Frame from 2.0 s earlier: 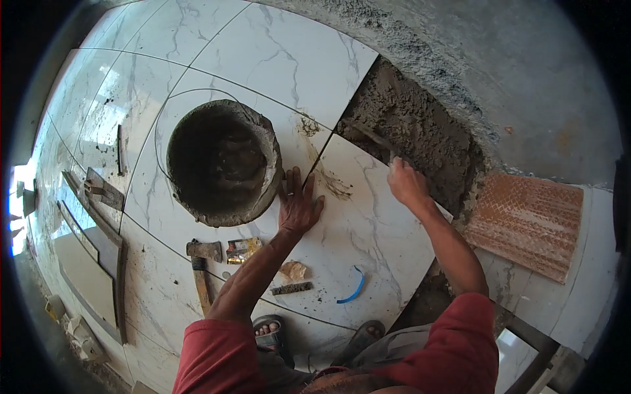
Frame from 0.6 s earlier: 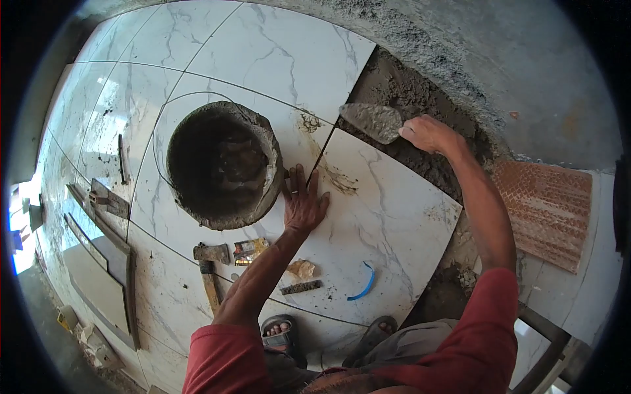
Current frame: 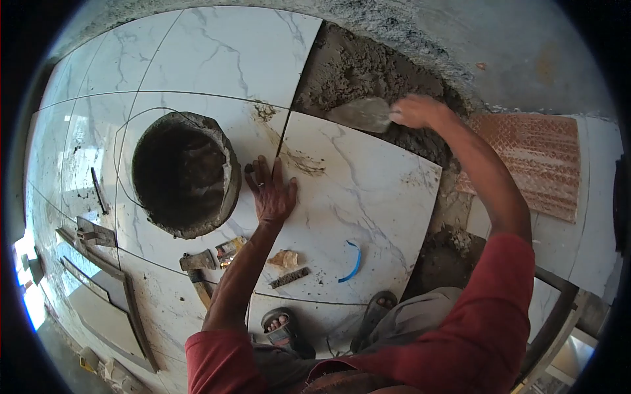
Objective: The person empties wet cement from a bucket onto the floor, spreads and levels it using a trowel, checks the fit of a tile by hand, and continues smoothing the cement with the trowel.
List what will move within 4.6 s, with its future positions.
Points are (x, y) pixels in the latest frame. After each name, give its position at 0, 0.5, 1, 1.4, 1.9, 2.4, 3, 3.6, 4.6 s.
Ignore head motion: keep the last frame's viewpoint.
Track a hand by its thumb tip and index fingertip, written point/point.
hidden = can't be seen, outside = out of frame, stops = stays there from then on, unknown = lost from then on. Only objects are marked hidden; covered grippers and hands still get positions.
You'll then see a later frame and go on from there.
pointed steel trowel with wooden handle: (371, 114) (433, 129) (392, 92) (460, 131) (375, 108) (456, 133) (488, 275) (471, 229) (464, 269)
right hand: (397, 118)/(402, 116) (445, 159)/(450, 153) (406, 112)/(410, 111) (454, 156)/(465, 152) (372, 146)/(377, 138) (434, 157)/(435, 159) (460, 294)/(459, 296) (454, 243)/(448, 247) (447, 271)/(440, 273)

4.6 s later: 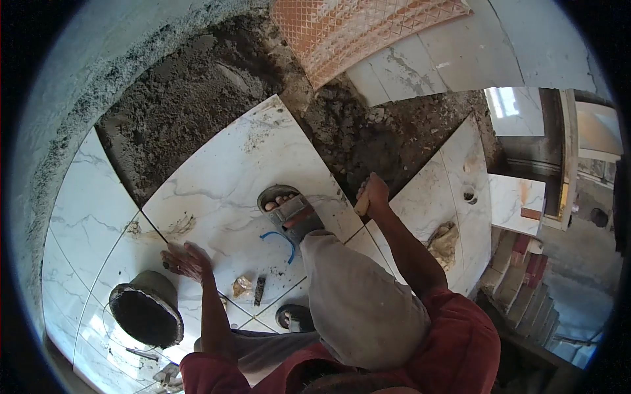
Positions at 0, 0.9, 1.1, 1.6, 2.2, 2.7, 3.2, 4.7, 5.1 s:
pointed steel trowel with wooden handle: (378, 165) (364, 123) (375, 122) (362, 130) (362, 130) (362, 130) (362, 130) (368, 130) (407, 149)
tile with patterned terracotta back: (357, 24) (357, 24) (357, 24) (357, 24) outside outside outside (302, 30) (302, 30)
right hand: (372, 171)/(367, 177) (364, 135)/(363, 145) (373, 140)/(377, 147) (402, 30)/(417, 27) outside outside outside (346, 160)/(364, 149) (404, 175)/(412, 165)

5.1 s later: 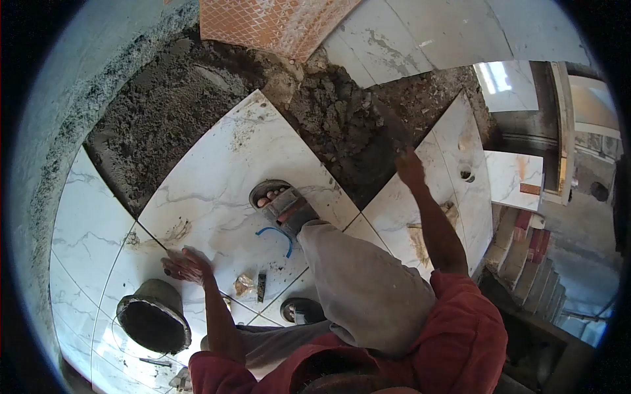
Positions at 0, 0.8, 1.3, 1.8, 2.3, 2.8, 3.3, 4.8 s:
pointed steel trowel with wooden handle: (397, 131) (386, 182) (376, 179) (394, 193) (362, 197) (389, 174) (364, 171) (365, 112)
right hand: (396, 159)/(404, 147) (377, 213)/(382, 207) (370, 213)/(374, 207) (384, 218)/(390, 216) (374, 219)/(380, 216) (390, 193)/(390, 199) (362, 180)/(354, 192) (356, 143)/(362, 133)

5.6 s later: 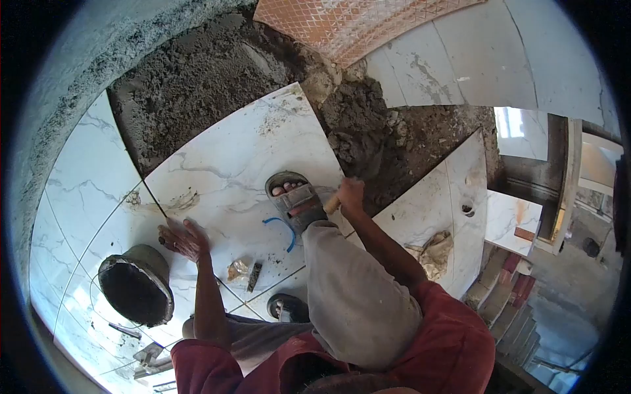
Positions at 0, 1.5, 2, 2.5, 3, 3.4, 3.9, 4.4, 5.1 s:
pointed steel trowel with wooden handle: (364, 165) (355, 142) (371, 107) (375, 101) (411, 189) (359, 109) (373, 108) (374, 112) (367, 101)
right hand: (341, 179)/(350, 182) (374, 157)/(380, 148) (372, 127)/(374, 135) (380, 113)/(389, 114) (393, 189)/(388, 190) (348, 117)/(345, 121) (359, 122)/(361, 127) (382, 133)/(390, 126) (379, 105)/(374, 117)

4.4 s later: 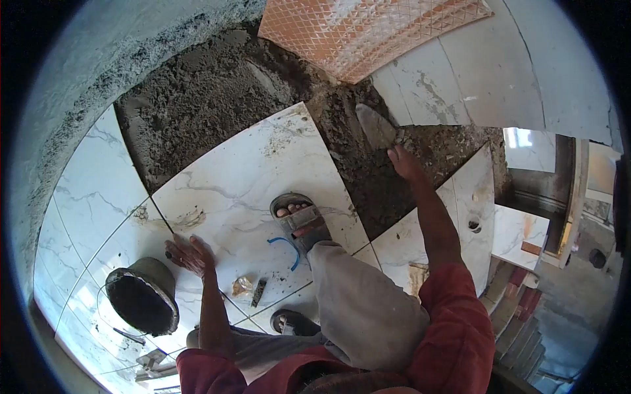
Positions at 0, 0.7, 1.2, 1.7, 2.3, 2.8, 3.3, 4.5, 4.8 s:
pointed steel trowel with wooden handle: (380, 131) (372, 121) (345, 125) (364, 133) (349, 122) (361, 171) (382, 240) (401, 246) (404, 233)
right hand: (388, 153)/(396, 145) (384, 126)/(380, 137) (356, 136)/(357, 150) (363, 148)/(361, 159) (358, 138)/(366, 136) (372, 184)/(379, 184) (393, 258)/(394, 249) (420, 257)/(420, 253) (426, 238)/(426, 232)

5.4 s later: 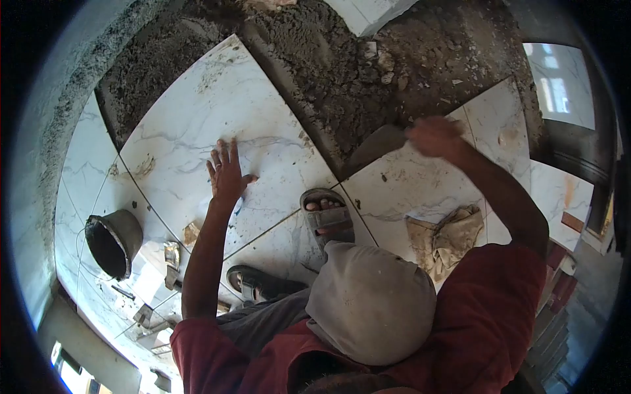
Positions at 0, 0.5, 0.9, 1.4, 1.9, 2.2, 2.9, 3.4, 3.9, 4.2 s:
pointed steel trowel with wooden handle: (385, 141) (371, 115) (359, 120) (320, 64) (292, 33) (311, 25) (299, 87) (275, 37) (342, 128) (369, 145)
left hand: (252, 179)/(232, 139) (254, 178)/(230, 139) (253, 179)/(227, 139) (253, 179)/(225, 139) (252, 179)/(224, 140) stops
right hand: (421, 144)/(421, 138) (402, 133)/(404, 124) (385, 116)/(383, 107) (346, 56)/(344, 47) (319, 35)/(323, 27) (322, 38)/(330, 51) (318, 93)/(336, 95) (298, 42)/(312, 53) (369, 135)/(381, 138) (394, 141)/(395, 130)

